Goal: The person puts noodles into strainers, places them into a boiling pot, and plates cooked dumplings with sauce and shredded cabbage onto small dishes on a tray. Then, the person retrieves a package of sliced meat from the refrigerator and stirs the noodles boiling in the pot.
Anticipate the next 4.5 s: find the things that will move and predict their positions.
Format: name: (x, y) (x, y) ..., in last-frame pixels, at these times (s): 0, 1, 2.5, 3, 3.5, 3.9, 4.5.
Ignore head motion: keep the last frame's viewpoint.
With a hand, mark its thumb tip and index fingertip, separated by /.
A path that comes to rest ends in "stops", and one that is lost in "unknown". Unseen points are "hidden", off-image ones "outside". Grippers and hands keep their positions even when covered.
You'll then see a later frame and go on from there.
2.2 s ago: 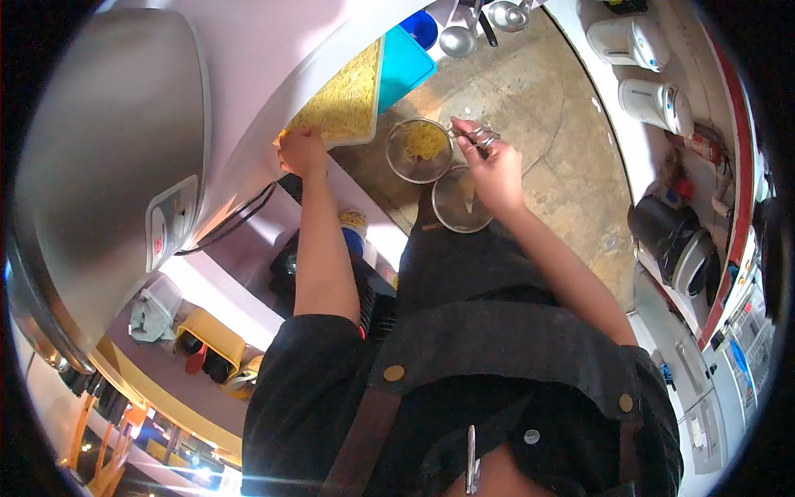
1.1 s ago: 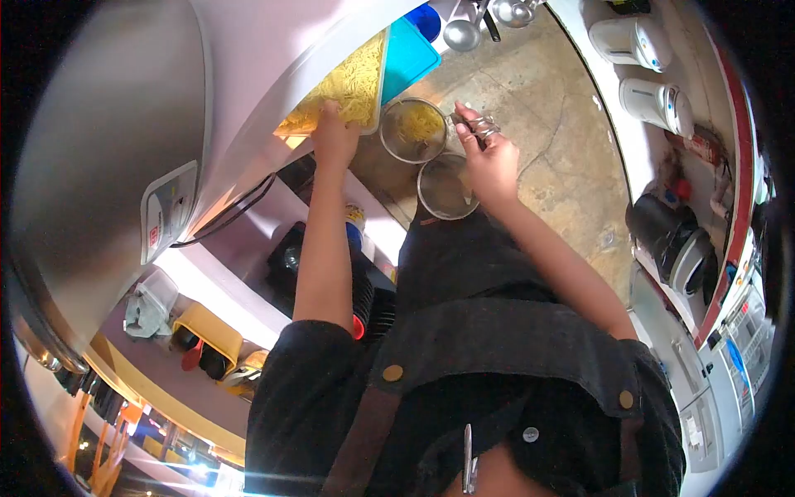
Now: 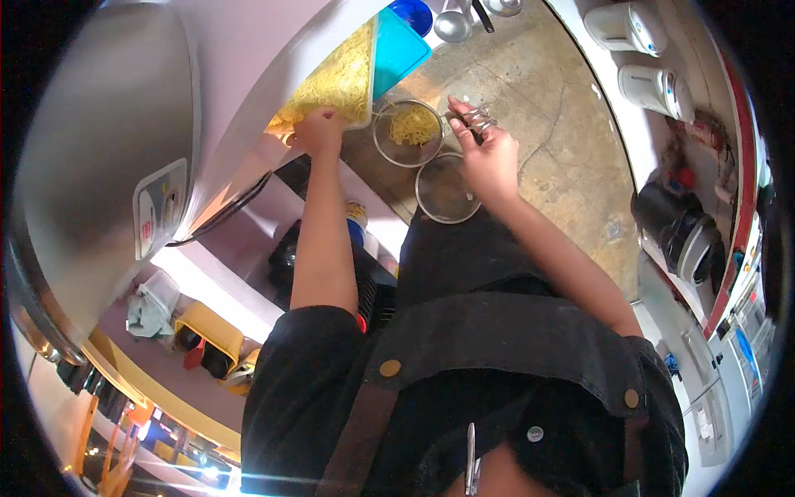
pair of mesh noodle strainers: (429, 159) (444, 160) (431, 125) (427, 129) (450, 135) (471, 135) (498, 133)
handful of yellow noodles: hidden hidden hidden (428, 157) (463, 167) (481, 166) (507, 165)
left hand: (340, 113)/(329, 115) (291, 105)/(276, 96) (334, 112)/(294, 107) (433, 172)/(405, 142) (324, 71)/(305, 66) (361, 75)/(321, 80) (283, 133)/(292, 134)
right hand: (455, 123)/(452, 103) (468, 133)/(465, 114) (461, 118)/(478, 75) (452, 120)/(471, 77) (482, 134)/(500, 88) (507, 134)/(522, 95) (539, 136)/(550, 99)

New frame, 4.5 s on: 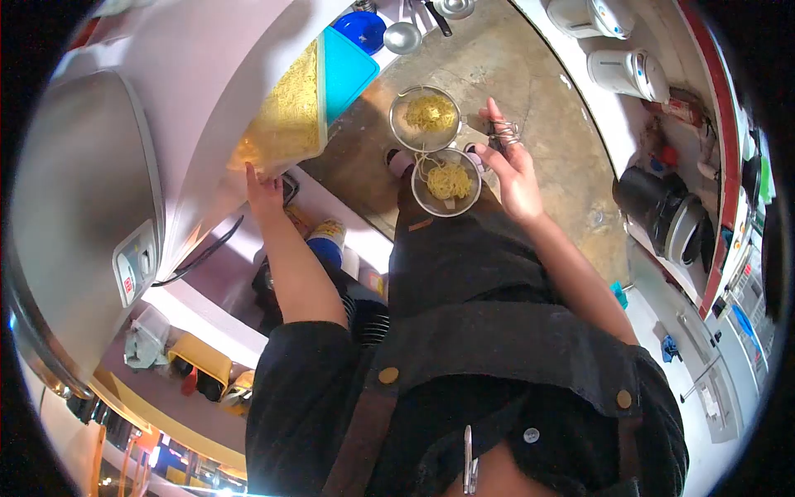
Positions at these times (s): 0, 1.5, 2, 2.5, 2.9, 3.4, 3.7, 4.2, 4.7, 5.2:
clear tub of yellow noodles: (286, 119) (268, 131) (260, 138) (260, 138) (260, 138) hidden hidden hidden hidden hidden
teal plastic lid: (347, 72) (347, 72) (331, 70) (428, 60) (313, 128) (255, 152) (265, 139) hidden hidden hidden
pair of mesh noodle strainers: (436, 150) (456, 146) (471, 149) (534, 167) (540, 168) (511, 152) (590, 158) (753, 236) hidden hidden
handful of yellow noodles: (448, 181) (463, 176) (472, 180) (538, 199) (546, 198) (505, 190) (584, 191) (748, 258) hidden hidden
left hand: (247, 167)/(257, 165) (222, 179)/(230, 173) (326, 102)/(335, 95) (392, 93)/(391, 89) (292, 186)/(278, 180) (307, 126)/(270, 109) (305, 122)/(273, 97) (692, 113)/(687, 102) (722, 122)/(717, 125) unknown
right hand: (477, 148)/(491, 105) (506, 148)/(514, 111) (532, 155)/(543, 119) (587, 171)/(594, 131) (590, 167)/(594, 128) (594, 170)/(599, 135) (663, 202)/(666, 166) unknown

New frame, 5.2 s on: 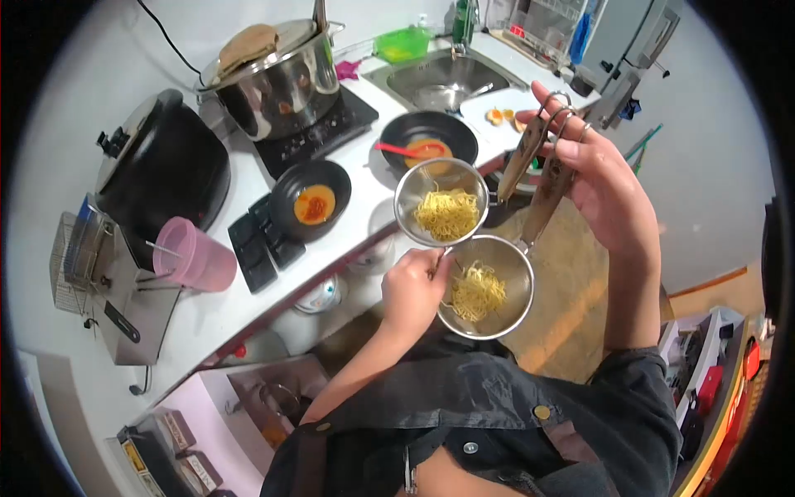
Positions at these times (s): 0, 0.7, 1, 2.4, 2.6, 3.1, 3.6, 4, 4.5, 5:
pair of mesh noodle strainers: (463, 244) outside (508, 26) (469, 49) (455, 43) (485, 38) (506, 75) (485, 66) (542, 116) (558, 103)
handful of yellow noodles: (476, 292) (511, 84) (538, 87) (521, 105) (508, 95) (529, 97) (535, 128) (512, 121) (558, 170) (576, 157)
steel pot lid: (267, 55) (267, 55) (268, 53) (71, 271) (124, 369) (90, 162) (133, 114) (129, 117) (157, 33) (157, 33)
brown cloth pot holder: (246, 47) (251, 43) (252, 43) (48, 294) (108, 384) (72, 174) (120, 108) (117, 113) (160, 20) (160, 20)
left hand: (448, 259)/(440, 250) outside (254, 41)/(254, 33) (43, 256)/(34, 247) (91, 359)/(80, 351) (69, 153)/(60, 147) (119, 107)/(112, 103) (125, 108)/(116, 105) outside outside
right hand: (568, 145)/(531, 104) outside outside outside outside outside outside outside (666, 33)/(652, 33) (670, 39)/(654, 32)

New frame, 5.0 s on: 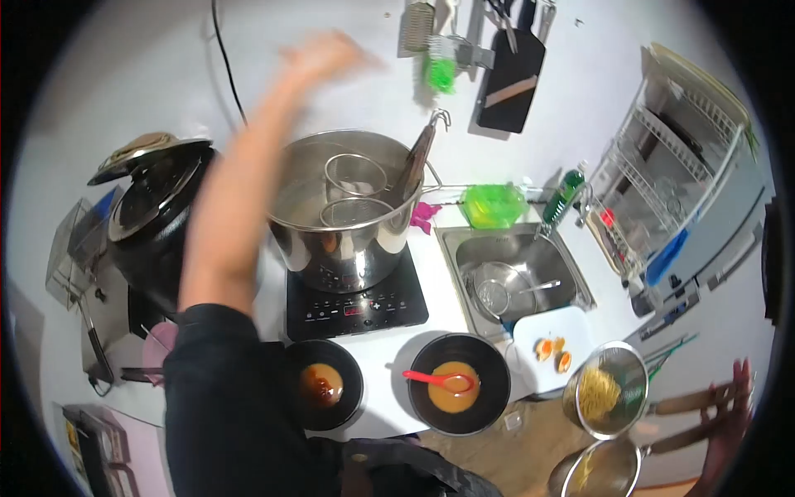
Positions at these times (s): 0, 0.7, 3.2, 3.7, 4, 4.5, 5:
pair of mesh noodle strainers: (602, 432) (591, 398) hidden (364, 215) stops
handful of yellow noodles: (581, 476) (561, 454) hidden hidden hidden hidden hidden
mesh strainer with light wooden handle: (355, 212) (356, 213) hidden (309, 156) (316, 175) (275, 157) (300, 183)
mesh strainer with dark wooden handle: (355, 175) (357, 175) hidden (370, 135) (383, 152) (380, 143) (385, 143)
cooked white dumplings: hidden hidden hidden (318, 187) (321, 203) (314, 203) (303, 204)
left hand: (396, 99)/(366, 79) (424, 150)/(392, 118) unknown

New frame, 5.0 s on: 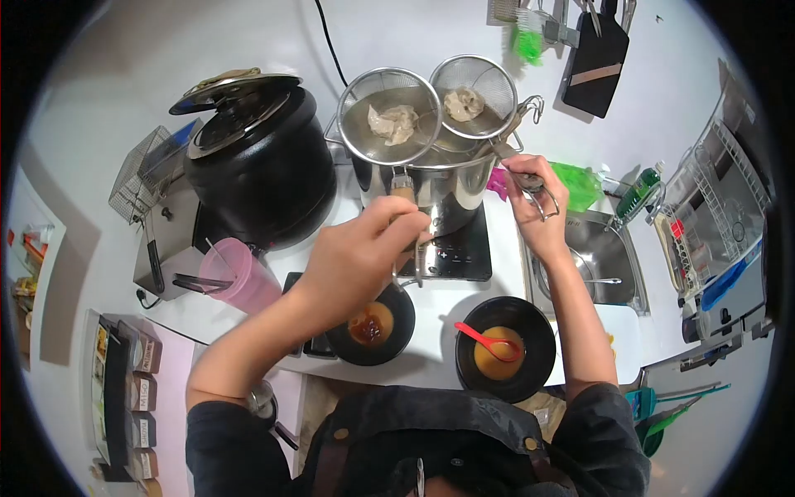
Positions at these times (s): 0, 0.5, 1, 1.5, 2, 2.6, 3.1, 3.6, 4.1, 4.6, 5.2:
mesh strainer with light wooden handle: (389, 117) (389, 116) (383, 115) (381, 124) (262, 242) (277, 317) (292, 329) (288, 325) (291, 328) (295, 317) (301, 307)
mesh strainer with dark wooden handle: (472, 97) (477, 98) (475, 109) (473, 120) (445, 140) (425, 136) (429, 129) (412, 126) (413, 128) (411, 141) (410, 146)
cooked white dumplings: (393, 123) (400, 117) (401, 122) (390, 132) (283, 243) (279, 319) (293, 330) (280, 322) (281, 321) (293, 322) (307, 323)
left hand: (417, 245)/(426, 223) (420, 239)/(403, 224) (362, 227)/(354, 228) (334, 238)/(323, 246) (199, 391)/(191, 392) (245, 378)/(235, 380) (266, 395)/(258, 397) (270, 391)/(261, 395) (277, 399)/(270, 403) (282, 401)/(280, 397) (288, 393)/(292, 388)
right hand: (507, 176)/(512, 168) (514, 190)/(521, 184) (538, 191)/(537, 180) (542, 194)/(543, 184) (521, 189)/(523, 182) (487, 170)/(492, 165) (487, 167)/(493, 162) (466, 166)/(470, 161) (467, 171)/(469, 165) (461, 175)/(464, 169) (461, 175)/(461, 167)

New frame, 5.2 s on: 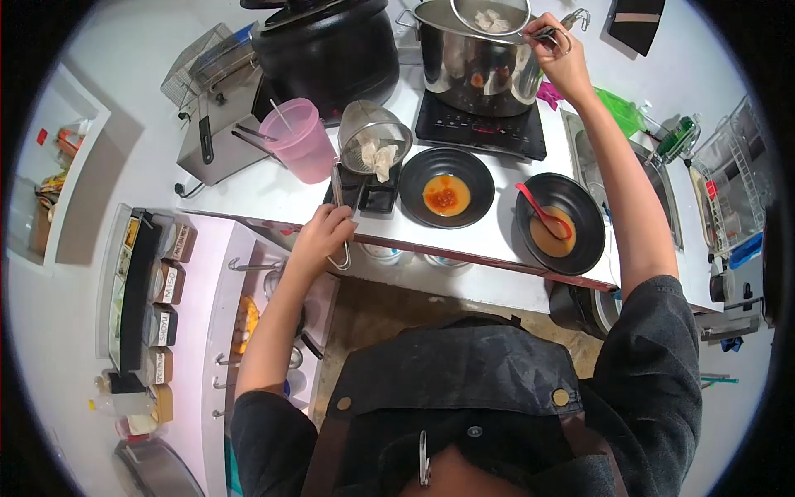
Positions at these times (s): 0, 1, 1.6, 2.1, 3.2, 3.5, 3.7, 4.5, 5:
mesh strainer with light wooden handle: (374, 139) (381, 129) (380, 120) (382, 117) (357, 158) (357, 167) (361, 158) (273, 289) (254, 296)
mesh strainer with dark wooden handle: (489, 11) (486, 10) (485, 13) (474, 11) (475, 20) (480, 23) (486, 25) (487, 15) (471, 8)
cooked white dumplings: (378, 157) (386, 154) (385, 156) (389, 154) (377, 174) (374, 183) (376, 183) (383, 173) (383, 173)
left hand: (343, 236)/(350, 226) (355, 210)/(350, 210) (344, 213)/(348, 203) (345, 210)/(351, 199) (340, 271)/(336, 270) (348, 281)/(349, 279) (358, 276)/(361, 271) (185, 367)/(183, 360) (236, 295)/(236, 290)
right hand: (530, 38)/(530, 32) (525, 38)/(527, 32) (527, 44)/(528, 37) (522, 43)/(524, 37) (523, 46)/(527, 41) (529, 48)/(533, 42) (534, 49)/(537, 43) (549, 42)/(548, 35) (527, 28)/(529, 19)

